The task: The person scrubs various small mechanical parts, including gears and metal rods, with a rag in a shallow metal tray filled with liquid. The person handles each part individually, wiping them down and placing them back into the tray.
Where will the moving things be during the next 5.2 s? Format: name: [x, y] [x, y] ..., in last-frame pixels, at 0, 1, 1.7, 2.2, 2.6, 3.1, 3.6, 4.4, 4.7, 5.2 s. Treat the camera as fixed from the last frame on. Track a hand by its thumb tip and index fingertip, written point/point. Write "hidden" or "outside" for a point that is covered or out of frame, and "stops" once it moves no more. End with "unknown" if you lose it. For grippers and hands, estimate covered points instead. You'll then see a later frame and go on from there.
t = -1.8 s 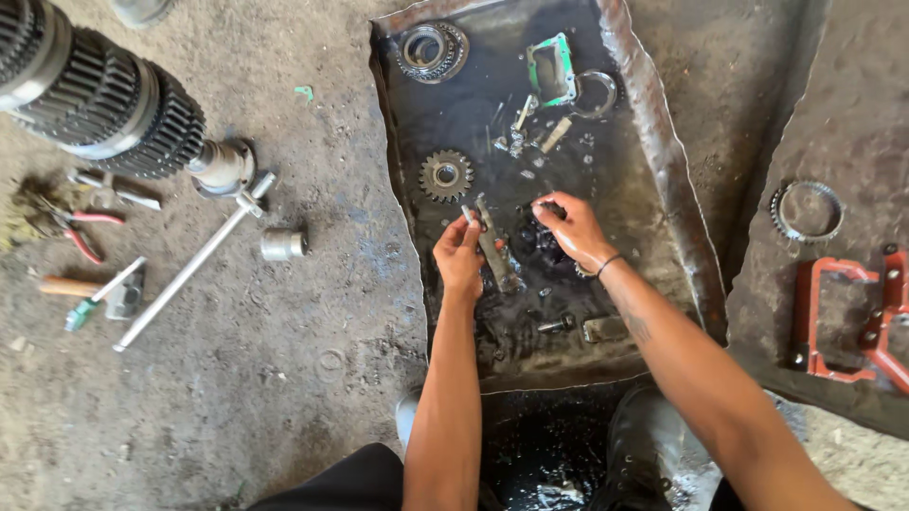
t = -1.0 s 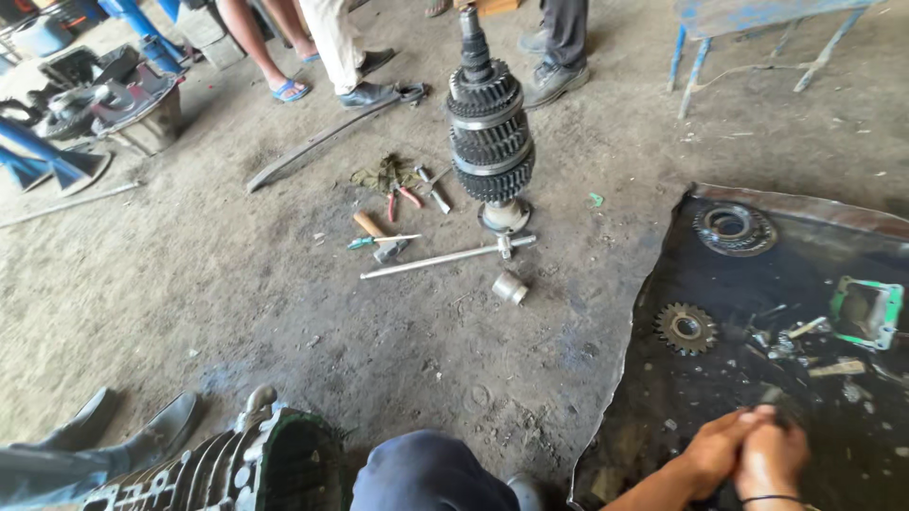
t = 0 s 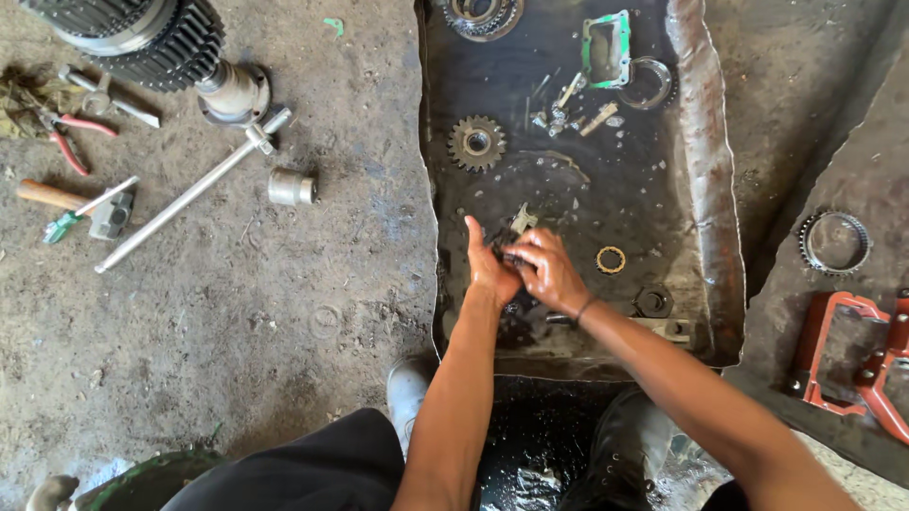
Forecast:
dark wet rag: [508, 253] [507, 224] [580, 205] [543, 227] [561, 220] [585, 192] [588, 214] [538, 217] [539, 212] [528, 232]
short forked metal plate with hole: [521, 223] [536, 208] [534, 239] [532, 247] [526, 243] [530, 233] [526, 237] [514, 246] [524, 240] [509, 241]
left hand: [460, 211]/[519, 212] [496, 215]/[516, 220] [509, 223]/[528, 240] [525, 233]/[534, 251] [517, 243]/[520, 256] [512, 239]/[511, 247] [512, 244]/[507, 231] [505, 244]/[508, 236] [506, 243]/[505, 237] [498, 238]/[499, 233]
right hand: [518, 267]/[509, 252] [517, 240]/[512, 218] [595, 195]/[590, 179] [540, 223]/[545, 204] [571, 208]/[562, 195] [577, 203]/[568, 192] [591, 208]/[597, 186] [535, 243]/[527, 225] [554, 218]/[550, 208] [531, 246]/[516, 232]

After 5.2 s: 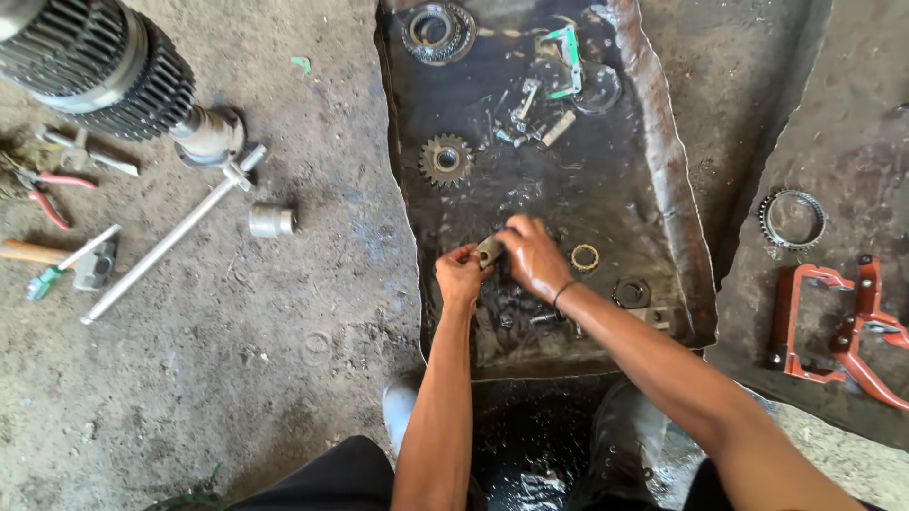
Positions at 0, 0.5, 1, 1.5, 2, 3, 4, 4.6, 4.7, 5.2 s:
dark wet rag: [506, 238] [529, 215] [530, 208] [510, 233] [519, 219] [525, 204] [511, 208] [526, 182] [548, 184] [514, 201]
short forked metal plate with hole: [490, 250] [505, 231] [498, 228] [512, 214] [493, 231] [504, 232] [500, 213] [518, 210] [519, 212] [482, 192]
left hand: [479, 249]/[479, 243] [497, 244]/[494, 223] [491, 240]/[481, 234] [490, 243]/[479, 237] [486, 241]/[478, 229] [492, 247]/[488, 231] [518, 222]/[496, 196] [524, 217]/[517, 199] [525, 217]/[512, 189] [477, 187]/[501, 183]
right hand: [511, 252]/[494, 240] [535, 216]/[527, 201] [545, 215]/[534, 186] [531, 236]/[507, 211] [520, 227]/[517, 196] [547, 214]/[530, 197] [510, 221]/[501, 201] [525, 174]/[535, 168] [545, 177]/[555, 168] [515, 205]/[515, 182]

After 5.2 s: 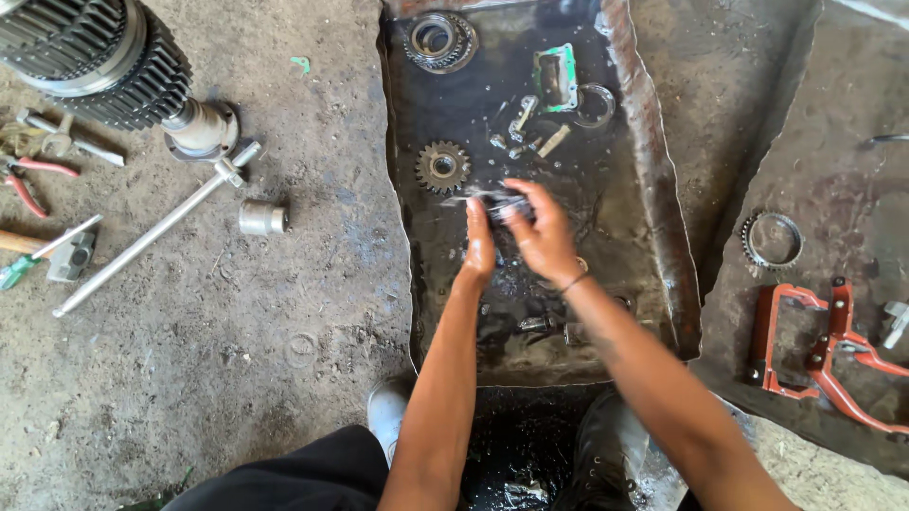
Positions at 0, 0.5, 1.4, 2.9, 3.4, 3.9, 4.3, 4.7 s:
dark wet rag: [507, 210] [487, 230] [525, 248] [544, 228] [509, 228] [495, 247] [500, 249] [533, 244]
short forked metal plate with hole: [476, 200] [471, 217] [463, 246] [476, 247] [457, 235] [462, 227] [472, 234] [453, 228]
left hand: [472, 195]/[494, 192] [462, 206]/[486, 203] [419, 217]/[463, 220] [417, 210]/[451, 220] [402, 212]/[437, 214] [426, 196]/[461, 208] [431, 195]/[466, 210] [386, 197]/[422, 202]
right hand: [508, 214]/[509, 192] [492, 241]/[490, 225] [517, 246]/[519, 226] [543, 226]/[544, 196] [500, 229]/[498, 211] [494, 258]/[482, 234] [503, 259]/[497, 238] [528, 251]/[529, 227]

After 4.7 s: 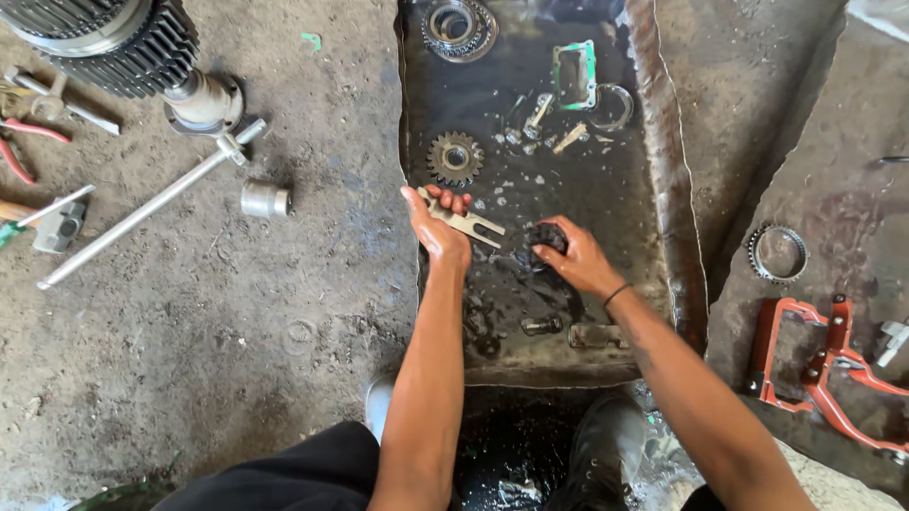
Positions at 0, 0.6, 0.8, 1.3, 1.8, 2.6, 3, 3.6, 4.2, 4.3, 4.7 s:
dark wet rag: [543, 243] [502, 258] [532, 258] [535, 231] [514, 244] [545, 213] [542, 207] [513, 167] [578, 276] stops
short forked metal plate with hole: [464, 221] [480, 233] [484, 225] [479, 228] [487, 234] [490, 241] [493, 208] [498, 201] [510, 204] [513, 200] [535, 170]
left hand: [397, 186]/[434, 193] [422, 193]/[453, 201] [402, 192]/[436, 196] [407, 203]/[435, 203] [421, 208]/[453, 209] [443, 195]/[462, 195] [479, 194]/[484, 203] [515, 202]/[513, 201] [481, 167]/[492, 181] [479, 164]/[496, 177] [474, 187]/[489, 191]
right hand: [537, 249]/[539, 225] [505, 260]/[496, 237] [537, 268]/[525, 243] [543, 238]/[539, 213] [526, 209]/[524, 219] [536, 219]/[539, 200] [539, 186]/[534, 176] [500, 164]/[521, 181] [531, 245]/[538, 240] [522, 229]/[533, 231] [535, 200]/[534, 205]

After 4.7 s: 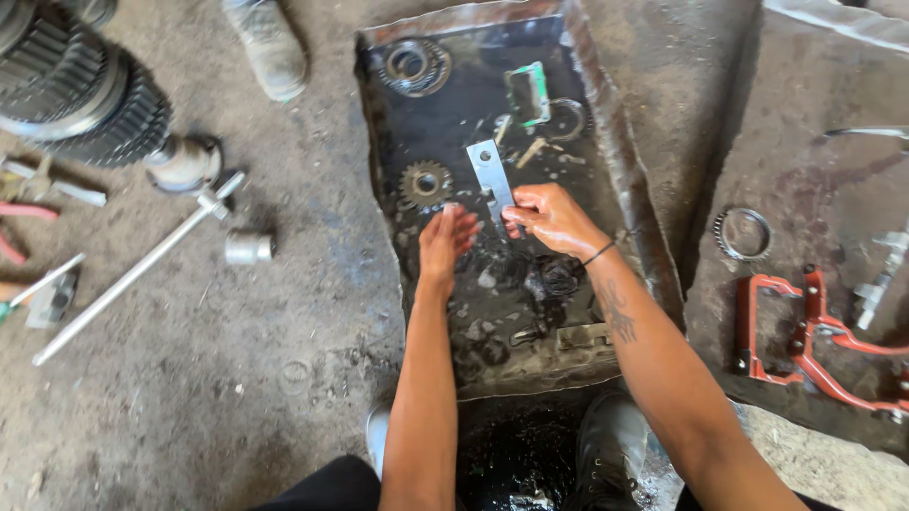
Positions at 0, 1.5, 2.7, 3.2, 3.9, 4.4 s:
dark wet rag: [552, 280] [552, 280] [552, 280] [529, 217] [470, 249] [481, 244]
short forked metal plate with hole: [493, 185] [646, 134] [773, 209] stops
long flat notched metal bar: hidden [428, 345] hidden [453, 290] [479, 310] [482, 303]
left hand: [447, 209]/[463, 211] [445, 237]/[450, 243] [446, 281]/[421, 266] [461, 273]/[440, 254] [478, 264]/[490, 262] [476, 257]/[492, 257]
right hand: [504, 213]/[503, 218] [627, 178]/[629, 155] [531, 282]/[542, 240] [521, 227]/[537, 195] [478, 253]/[479, 239] [481, 243]/[475, 238]

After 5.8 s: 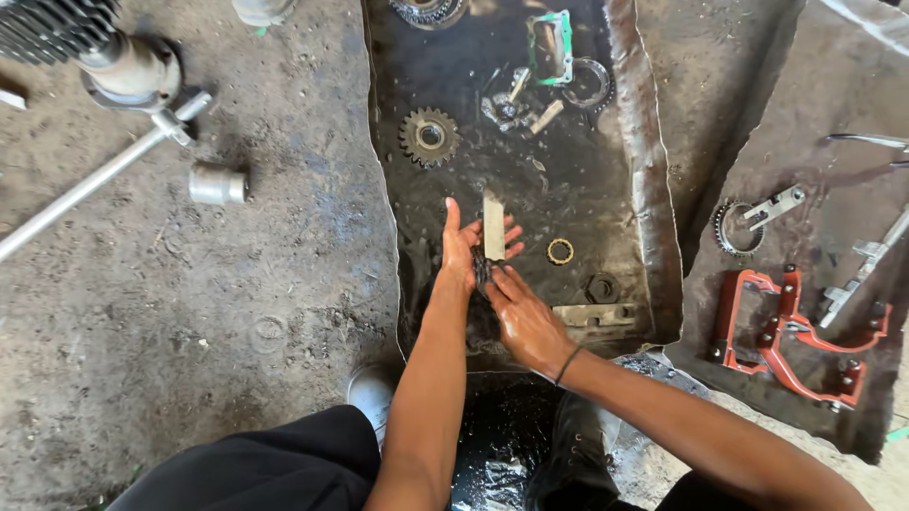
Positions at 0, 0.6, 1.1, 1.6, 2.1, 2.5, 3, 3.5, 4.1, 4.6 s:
dark wet rag: [484, 270] [487, 214] [525, 271] [536, 214] [489, 257] [516, 175] [510, 233] [495, 193] [499, 241] [493, 213]
long flat notched metal bar: [493, 238] [496, 257] [493, 237] [496, 252] [499, 239] [500, 247] [499, 259] [498, 262] [499, 263] [489, 268]
left hand: [444, 198]/[505, 210] [448, 187]/[512, 204] [485, 191]/[513, 202] [505, 214]/[507, 217] [493, 217]/[506, 218] [494, 230]/[503, 231] [466, 202]/[505, 217] [464, 198]/[521, 228] [459, 196]/[512, 223] [469, 201]/[512, 231]
right hand: [513, 315]/[493, 283] [511, 244]/[500, 227] [547, 277]/[532, 256] [530, 208]/[533, 198] [493, 269]/[488, 249] [512, 172]/[509, 157] [508, 238]/[515, 220] [501, 188]/[493, 178] [507, 247]/[495, 232] [505, 211]/[496, 197]

